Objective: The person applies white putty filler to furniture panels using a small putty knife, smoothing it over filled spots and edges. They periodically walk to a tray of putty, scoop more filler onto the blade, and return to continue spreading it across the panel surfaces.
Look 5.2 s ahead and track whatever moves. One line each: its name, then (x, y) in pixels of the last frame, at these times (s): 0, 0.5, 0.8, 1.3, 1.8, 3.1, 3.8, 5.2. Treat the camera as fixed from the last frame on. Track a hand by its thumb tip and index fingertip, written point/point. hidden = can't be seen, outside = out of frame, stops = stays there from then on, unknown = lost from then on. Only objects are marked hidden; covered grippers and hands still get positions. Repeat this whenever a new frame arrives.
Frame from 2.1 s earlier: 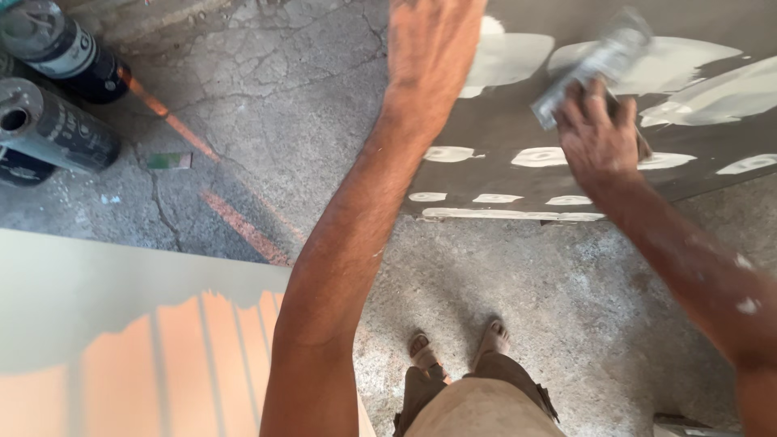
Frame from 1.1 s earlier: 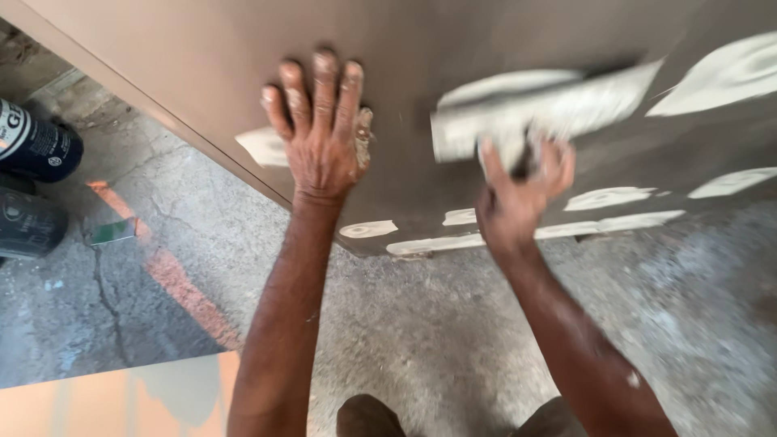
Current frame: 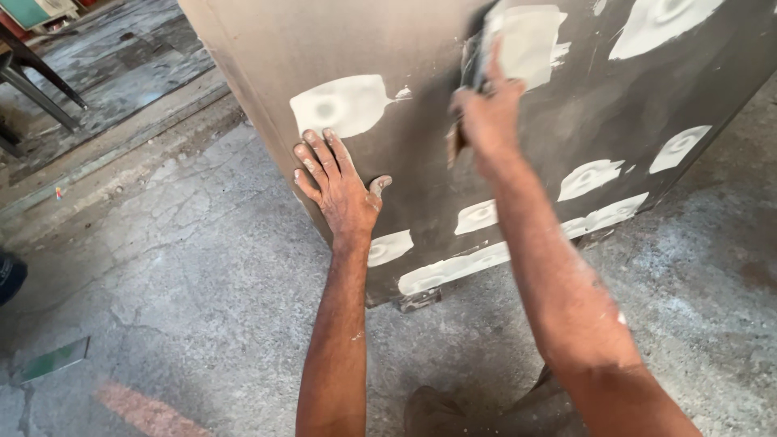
wide metal putty knife: (478, 67) (361, 105) (368, 151) (317, 114) (474, 82) (732, 13) (599, 93) outside
left hand: (395, 173)/(324, 124) (346, 175)/(250, 154) (313, 180)/(214, 165) (306, 180)/(202, 169) (317, 182)/(214, 164) (582, 18)/outside (597, 63)/outside (581, 158)/(590, 111)
right hand: (451, 90)/(493, 10) (359, 166)/(317, 113) (357, 201)/(325, 161) (354, 159)/(324, 147) (505, 137)/(461, 127) (712, 29)/outside (606, 122)/(611, 84) (764, 23)/outside

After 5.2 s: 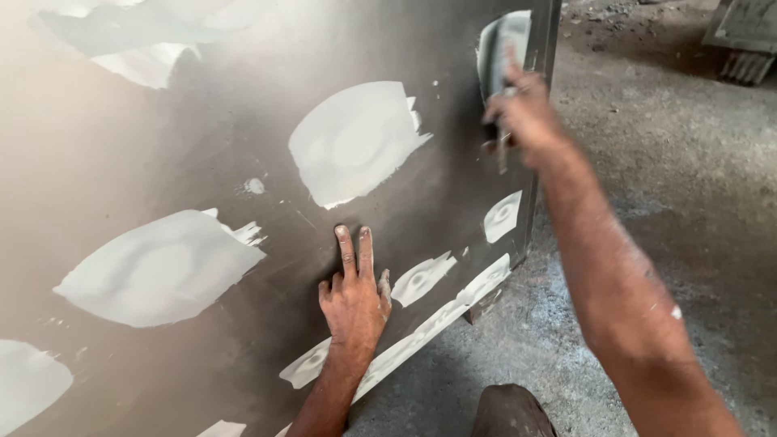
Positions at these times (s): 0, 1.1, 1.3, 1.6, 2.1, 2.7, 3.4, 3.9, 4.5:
wide metal putty knife: (503, 79) (430, 281) (446, 306) (464, 255) (392, 334) (511, 218) (504, 226) (416, 342) (345, 357)
left hand: (382, 276)/(362, 233) (352, 372)/(322, 321) (354, 370)/(321, 322) (354, 365)/(322, 321) (364, 346)/(343, 312) (455, 341)/(439, 285) (414, 373)/(400, 336) (341, 375)/(333, 353) (256, 436)/(236, 411)
right hand: (490, 106)/(503, 64) (417, 309)/(393, 288) (437, 324)/(419, 296) (449, 286)/(469, 239) (390, 352)/(386, 311) (493, 235)/(517, 201) (491, 256)/(501, 209) (414, 373)/(402, 349) (330, 395)/(308, 378)

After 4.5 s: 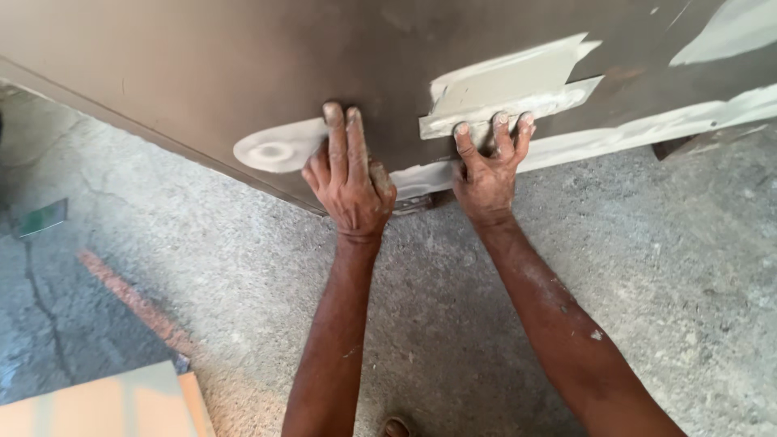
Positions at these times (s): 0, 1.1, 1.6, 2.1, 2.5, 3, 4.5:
wide metal putty knife: (510, 109) (391, 177) (391, 157) (290, 143) (403, 102) outside (776, 199)
left hand: (364, 157)/(349, 110) (240, 160)/(215, 159) (246, 161)/(242, 156) (231, 170)/(229, 160) (234, 171)/(242, 166) (339, 129)/(302, 114) outside
right hand: (459, 153)/(447, 115) (389, 224)/(354, 175) (380, 184)/(342, 170) (333, 167)/(304, 148) (438, 145)/(413, 132) outside outside

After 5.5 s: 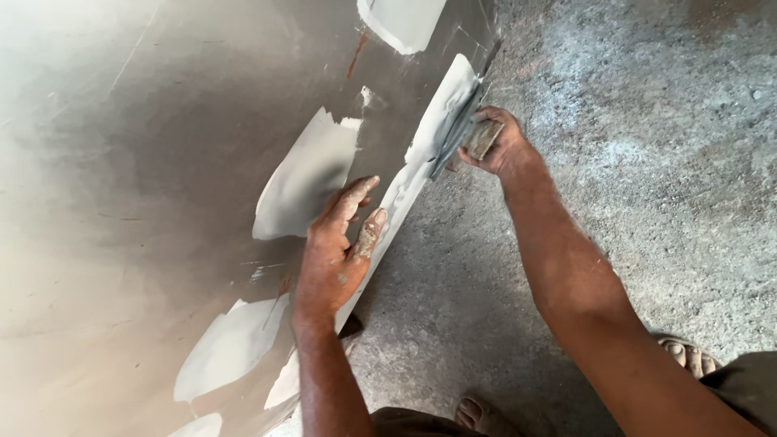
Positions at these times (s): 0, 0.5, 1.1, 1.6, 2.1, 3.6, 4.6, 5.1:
wide metal putty knife: (466, 131) (412, 147) (458, 120) (453, 198) (426, 197) (428, 230) (426, 232) (429, 187)
left hand: (387, 216)/(376, 178) (377, 206)/(372, 178) (399, 207)/(393, 178) (383, 240)/(388, 220) (374, 248)/(378, 228) (363, 271)/(366, 247) (326, 267)/(322, 248) (333, 264)/(330, 245)
right hand: (468, 110)/(465, 110) (413, 136)/(431, 117) (451, 100)/(452, 97) (458, 183)/(446, 162) (422, 176)/(413, 178) (434, 221)/(426, 214) (426, 216)/(424, 208) (430, 174)/(431, 169)

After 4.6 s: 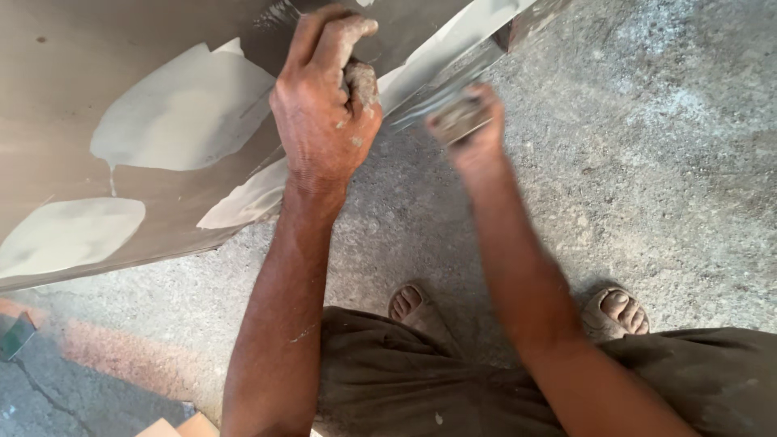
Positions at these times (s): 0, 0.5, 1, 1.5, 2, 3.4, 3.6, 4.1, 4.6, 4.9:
wide metal putty knife: (449, 103) (475, 52) (421, 142) (378, 165) (345, 128) (365, 154) (371, 174) (360, 147) (332, 172) (373, 158)
left hand: (354, 68)/(367, 31) (361, 70)/(377, 35) (361, 85)/(378, 52) (296, 183)/(312, 150) (282, 206)/(296, 169) (283, 178)/(287, 141) (270, 193)/(275, 159) (247, 195)/(249, 160) (235, 197)/(235, 157) (236, 196)/(238, 159)
right hand: (464, 81)/(457, 76) (490, 32)/(485, 31) (431, 135)/(426, 118) (388, 162)/(376, 140) (349, 115)/(347, 115) (381, 154)/(377, 129) (384, 169)/(372, 151) (375, 133)/(374, 137) (356, 146)/(348, 148) (382, 149)/(377, 140)

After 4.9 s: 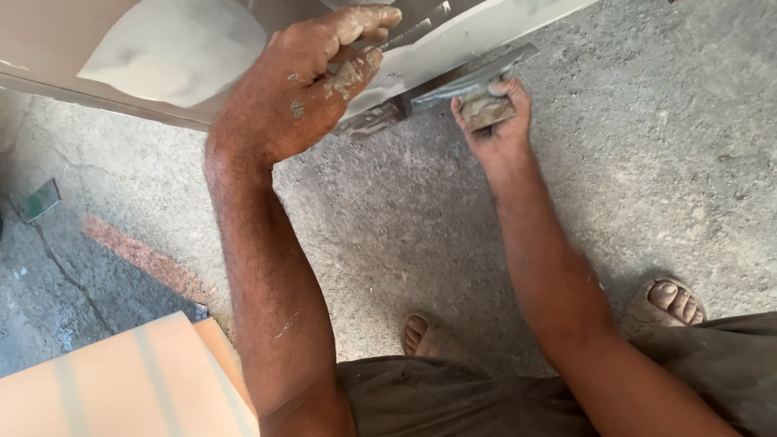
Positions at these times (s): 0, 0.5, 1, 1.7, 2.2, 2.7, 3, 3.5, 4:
wide metal putty knife: (476, 90) (449, 45) (440, 120) (419, 130) (384, 131) (379, 110) (346, 78) (382, 136) (370, 110)
left hand: (377, 56)/(391, 9) (370, 56)/(383, 13) (359, 52)/(357, 40) (311, 65)/(308, 73) (276, 88)/(280, 95) (280, 83)/(286, 83) (264, 92)/(273, 92) (260, 104)/(268, 103) (259, 105)/(267, 101)
right hand: (493, 80)/(484, 72) (469, 30)/(462, 44) (453, 115)/(442, 98) (431, 132)/(416, 107) (394, 135)/(384, 111) (381, 98)/(376, 94) (343, 58)/(346, 64) (381, 141)/(381, 122) (370, 98)/(362, 94)

